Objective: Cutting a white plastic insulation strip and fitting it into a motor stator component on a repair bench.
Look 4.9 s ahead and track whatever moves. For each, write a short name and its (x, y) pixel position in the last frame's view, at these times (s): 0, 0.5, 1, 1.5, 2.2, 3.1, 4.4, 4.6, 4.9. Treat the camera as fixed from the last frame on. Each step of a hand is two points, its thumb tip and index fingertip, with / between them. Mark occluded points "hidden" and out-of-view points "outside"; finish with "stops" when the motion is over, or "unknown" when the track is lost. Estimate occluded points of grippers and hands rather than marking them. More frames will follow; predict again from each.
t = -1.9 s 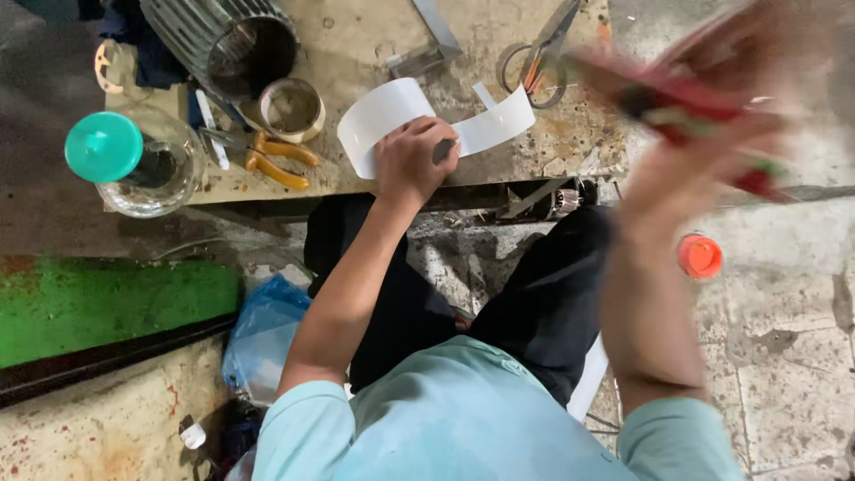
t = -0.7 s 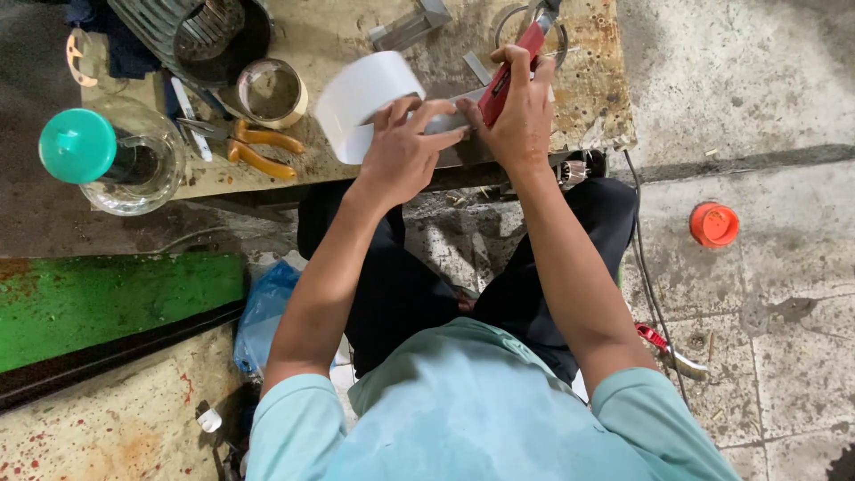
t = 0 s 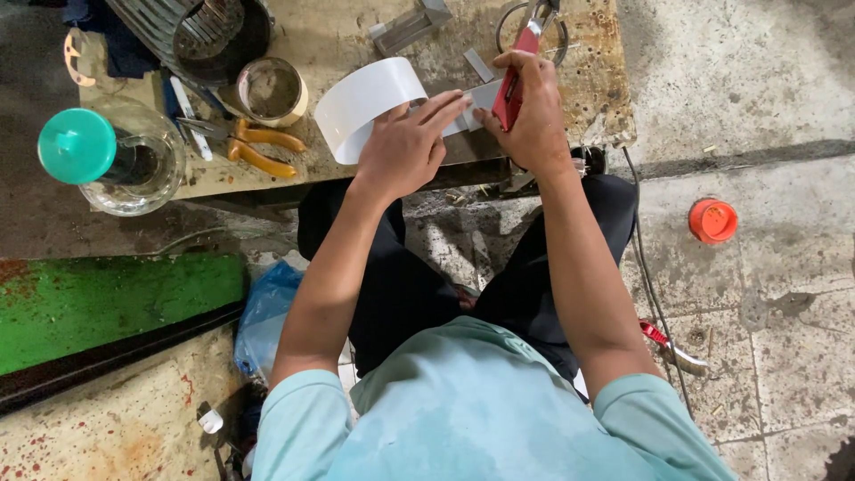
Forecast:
red utility knife: (518, 69) (517, 74) (515, 74) (514, 76) (526, 90) (495, 137) (479, 123) (481, 120) (494, 93)
curled white plastic strip: (367, 98) (354, 90) (340, 103) (354, 116) (336, 83) (353, 96) (342, 126) (339, 109) (350, 94)
small grey metal straightedge: (438, 113) (439, 109) (437, 109) (438, 109) (446, 123) (448, 129) (430, 121) (434, 125) (430, 132)
left hand: (435, 136)/(459, 95) (434, 133)/(456, 104) (432, 134)/(456, 103) (431, 134)/(456, 107) (452, 118)/(443, 109) (455, 127)/(446, 111) (448, 121)/(446, 103) (441, 118)/(446, 105) (437, 126)/(446, 113)
right hand: (471, 112)/(500, 61) (469, 117)/(498, 61) (467, 116)/(497, 62) (471, 115)/(497, 62) (515, 93)/(525, 53) (488, 136)/(488, 111) (471, 128)/(476, 93) (462, 117)/(472, 81) (456, 115)/(477, 77)

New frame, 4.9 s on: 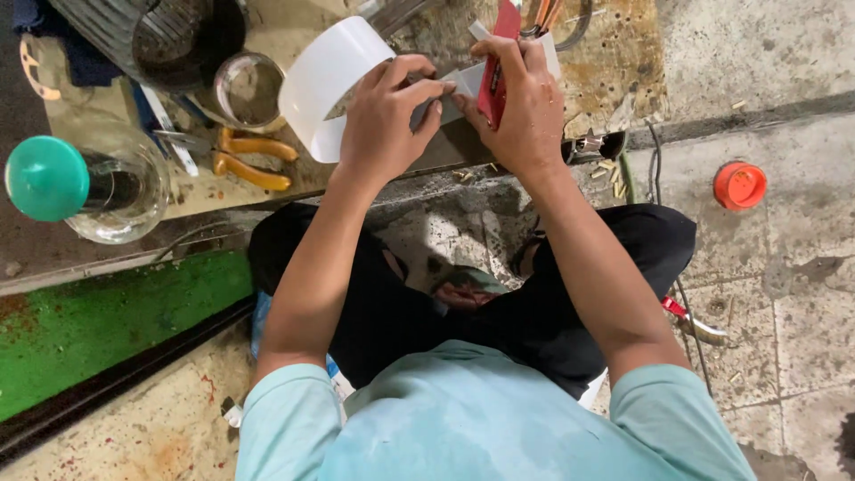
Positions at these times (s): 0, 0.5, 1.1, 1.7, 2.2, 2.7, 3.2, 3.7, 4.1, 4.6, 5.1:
red utility knife: (498, 64) (507, 43) (483, 76) (485, 59) (485, 73) (488, 71) (485, 76) (484, 78) (488, 136) (475, 145) (483, 179)
curled white plastic strip: (327, 73) (309, 60) (323, 118) (284, 93) (301, 94) (297, 98) (297, 84) (296, 87) (341, 72) (337, 73) (350, 78)
small grey metal straightedge: (425, 112) (417, 112) (411, 114) (405, 116) (411, 114) (409, 112) hidden hidden hidden hidden hidden
left hand: (433, 105)/(442, 89) (425, 105)/(437, 101) (403, 146)/(437, 137) (418, 124)/(428, 108) (420, 124)/(434, 101) (424, 129)/(436, 109) (433, 117)/(437, 104) (433, 117)/(437, 108) (439, 118)/(432, 105) stops
right hand: (454, 92)/(477, 46) (464, 92)/(488, 31) (443, 113)/(469, 53) (442, 113)/(465, 48) (449, 118)/(465, 53) (450, 117)/(468, 55) (446, 113)/(460, 57) (449, 108)/(458, 59) (484, 134)/(483, 102) (463, 145)/(464, 110) (477, 184)/(473, 144)

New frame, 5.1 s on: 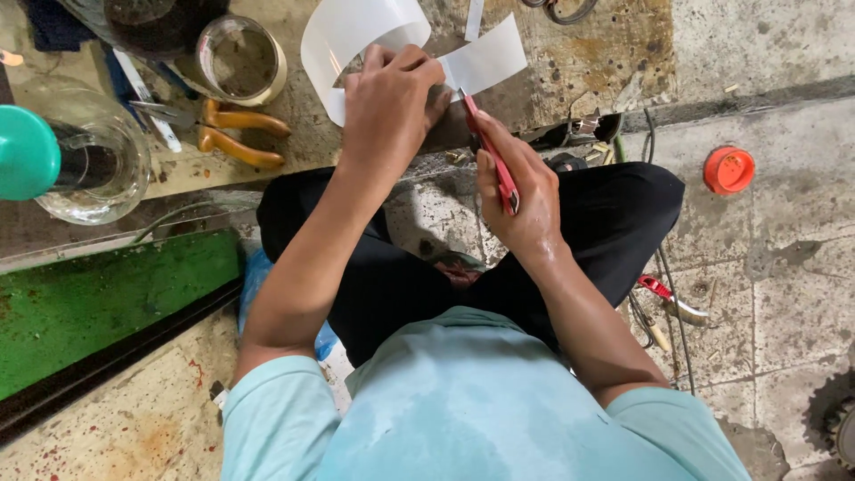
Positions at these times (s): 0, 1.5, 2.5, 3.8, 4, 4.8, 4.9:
red utility knife: (490, 152) (488, 21) (512, 34) (518, 37) (509, 39) stops
curled white plastic strip: (347, 37) (314, 49) (281, 67) stops
left hand: (443, 92)/(435, 80) (433, 121)/(449, 60) (430, 93)/(440, 35) (448, 102)/(454, 59) stops
right hand: (483, 158)/(481, 114) (463, 43)/outside (471, 62)/outside (480, 62)/outside (471, 68)/outside stops

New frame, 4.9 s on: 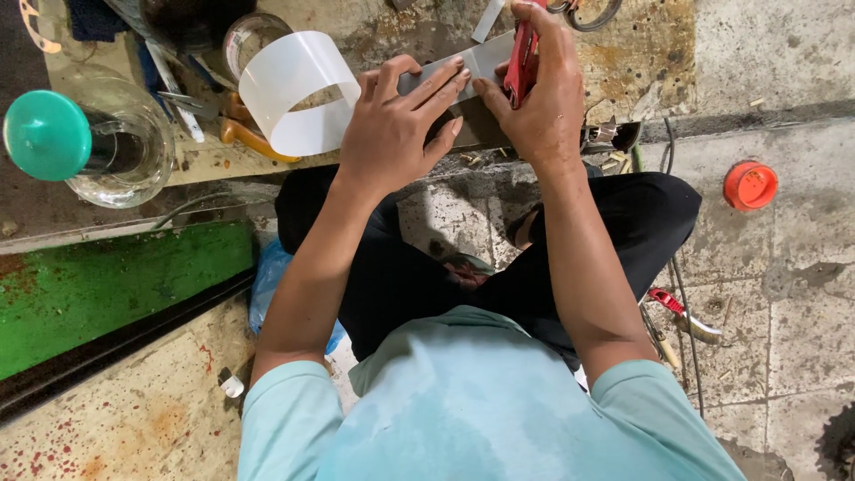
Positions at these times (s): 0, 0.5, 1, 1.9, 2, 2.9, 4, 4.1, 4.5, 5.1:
red utility knife: (522, 53) (520, 54) (520, 53) (520, 55) (520, 55) (510, 108) (507, 156) (510, 153) (491, 52) (515, 41)
curled white plastic strip: (294, 76) (295, 76) (292, 75) (294, 76) (295, 76) (279, 58) (289, 67) (289, 69) (295, 59) (284, 63)
small grey metal straightedge: (422, 80) (420, 81) (417, 79) (416, 81) (417, 81) (456, 91) (453, 96) (451, 94) (453, 91) (437, 71)
left hand: (456, 113)/(462, 72) (454, 113)/(460, 74) (455, 113)/(459, 75) (452, 114)/(459, 76) (451, 114)/(459, 77) (454, 86)/(448, 68) (455, 90)/(453, 72) (463, 86)/(456, 70) (433, 90)/(456, 67) (433, 95)/(461, 65)
right hand: (483, 78)/(516, 9) (479, 78)/(514, 12) (477, 79)/(511, 12) (480, 82)/(511, 12) (478, 80)/(510, 12) (503, 106)/(506, 70) (495, 162)/(500, 120) (490, 157)/(500, 113) (474, 58)/(481, 5) (471, 71)/(503, 6)

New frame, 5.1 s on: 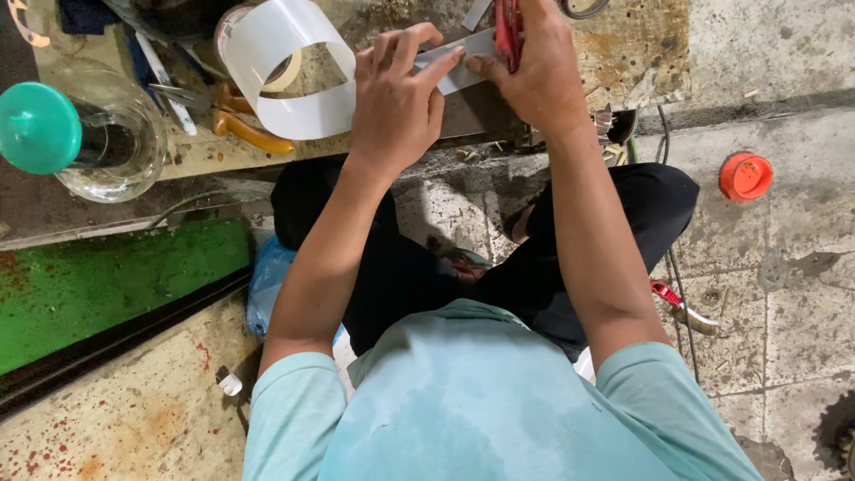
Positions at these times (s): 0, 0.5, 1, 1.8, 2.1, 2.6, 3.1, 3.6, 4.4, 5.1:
red utility knife: (509, 27) (517, 28) (518, 29) (523, 37) (521, 38) (522, 38) (522, 44) (534, 87) (512, 96) (507, 43)
curled white plastic strip: (274, 51) (275, 52) (297, 52) (294, 56) (298, 53) (297, 53) (292, 43) (303, 59) (302, 53) (302, 28)
small grey metal straightedge: (430, 59) (433, 60) (426, 68) (440, 65) (438, 64) (438, 62) (451, 68) (463, 75) (464, 71) (447, 75)
left hand: (427, 83)/(454, 53) (431, 87)/(456, 57) (445, 105)/(470, 78) (445, 101)/(468, 57) (442, 97)/(470, 61) (442, 96)/(468, 62) (471, 61)/(465, 58) (471, 70)/(462, 58) (465, 75)/(463, 52) (456, 80)/(459, 56)
right hand: (464, 59)/outside (473, 48)/outside (477, 28)/outside (475, 59)/outside (476, 72)/outside (476, 69)/outside (487, 68)/outside (527, 77)/(529, 44) (501, 98)/(501, 54) (479, 67)/(493, 10)

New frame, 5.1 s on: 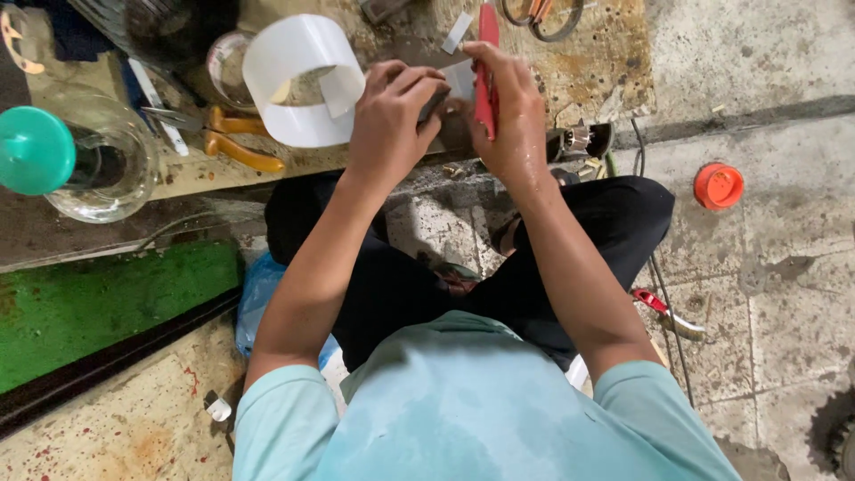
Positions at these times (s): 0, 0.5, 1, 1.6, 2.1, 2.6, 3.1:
red utility knife: (486, 73) (513, 54) (515, 59) (514, 62) stops
left hand: (441, 107)/(443, 86) (442, 120)/(455, 107) (446, 139)/(461, 64) (458, 131)/(457, 90) (457, 129)/(462, 94) (451, 114)/(459, 102) (453, 113)/(459, 101)
right hand: (462, 95)/(472, 45) (477, 70)/(504, 12) (465, 88)/(505, 28) (466, 103)/(501, 29) (467, 101)/(501, 30) (468, 105)/(498, 34) (473, 96)/(502, 33)

